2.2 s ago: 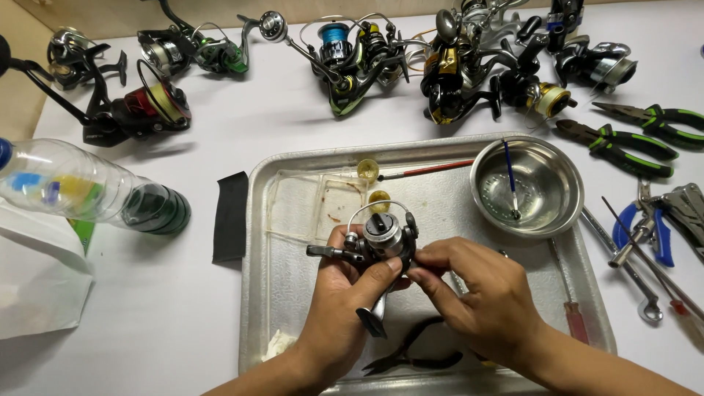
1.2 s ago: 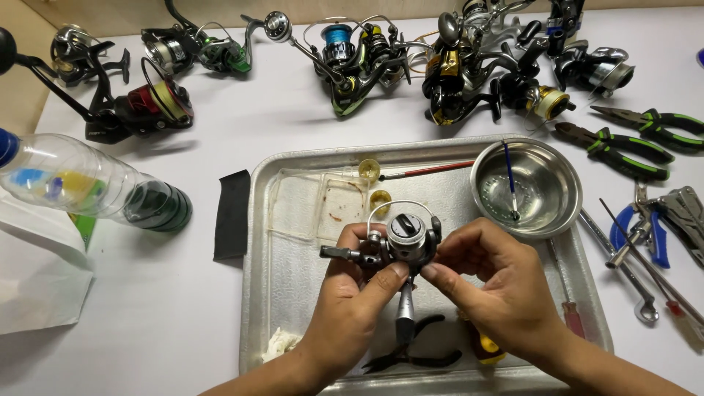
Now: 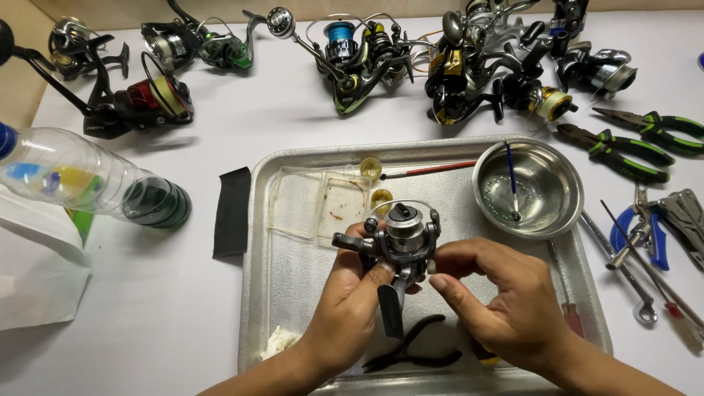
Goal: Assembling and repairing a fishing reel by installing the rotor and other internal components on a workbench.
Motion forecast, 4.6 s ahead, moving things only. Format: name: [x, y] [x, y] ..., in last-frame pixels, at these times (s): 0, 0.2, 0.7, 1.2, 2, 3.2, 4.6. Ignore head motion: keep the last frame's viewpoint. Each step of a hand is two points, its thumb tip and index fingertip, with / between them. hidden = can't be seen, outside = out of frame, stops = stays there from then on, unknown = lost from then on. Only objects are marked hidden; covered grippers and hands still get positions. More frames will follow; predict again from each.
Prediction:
left hand: [392, 260]/[394, 228] [400, 264]/[399, 233] [399, 268]/[399, 233] [398, 265]/[396, 232] [394, 260]/[394, 231] [389, 260]/[389, 227] [405, 270]/[388, 251]
right hand: [434, 280]/[433, 262] [439, 274]/[445, 282] [440, 283]/[445, 276] [436, 283]/[439, 269] [459, 268]/[435, 253] [451, 268]/[432, 287] [438, 277]/[441, 254]

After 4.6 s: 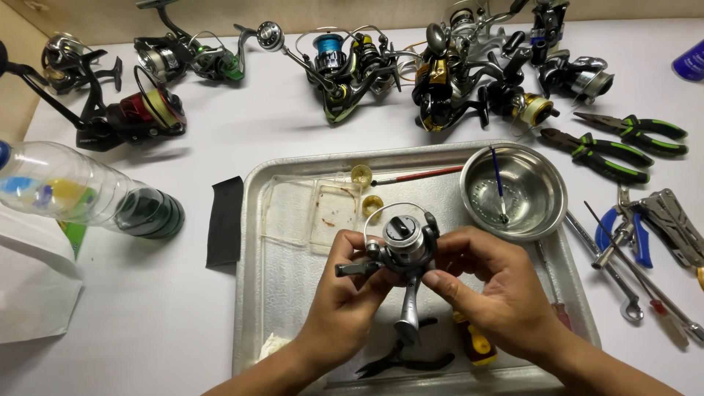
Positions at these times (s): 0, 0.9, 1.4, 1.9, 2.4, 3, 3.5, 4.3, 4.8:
silver and black spinning reel: [405, 246] [386, 207] [392, 219] [394, 224] [398, 226] [396, 222] stops
left hand: [395, 272]/[379, 255] [391, 239]/[371, 203] [400, 247]/[385, 215] [397, 250]/[385, 216] stops
right hand: [428, 279]/[430, 257] [421, 239]/[420, 212] [421, 246]/[428, 237] [426, 250]/[423, 226] [427, 245]/[434, 247] [420, 248]/[432, 252] [424, 249]/[420, 230] [423, 249]/[429, 242] [423, 247]/[426, 237]

